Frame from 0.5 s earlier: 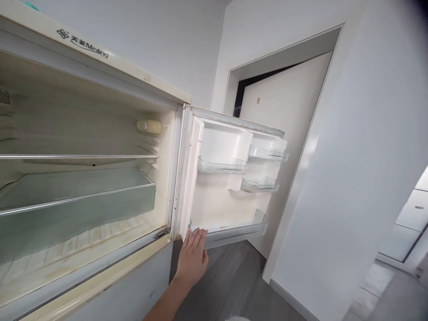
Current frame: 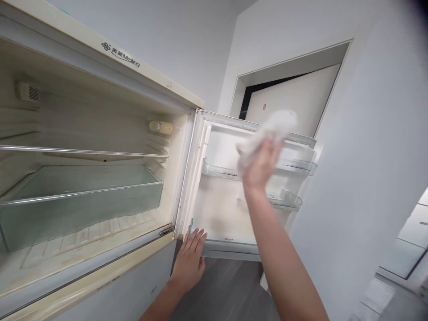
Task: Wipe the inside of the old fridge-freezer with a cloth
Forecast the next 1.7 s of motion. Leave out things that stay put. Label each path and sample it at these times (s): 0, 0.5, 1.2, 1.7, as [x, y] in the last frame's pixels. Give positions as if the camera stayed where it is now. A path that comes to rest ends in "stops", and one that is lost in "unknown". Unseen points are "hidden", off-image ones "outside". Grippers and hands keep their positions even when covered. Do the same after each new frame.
white cloth: hidden [208, 141] [217, 170] hidden

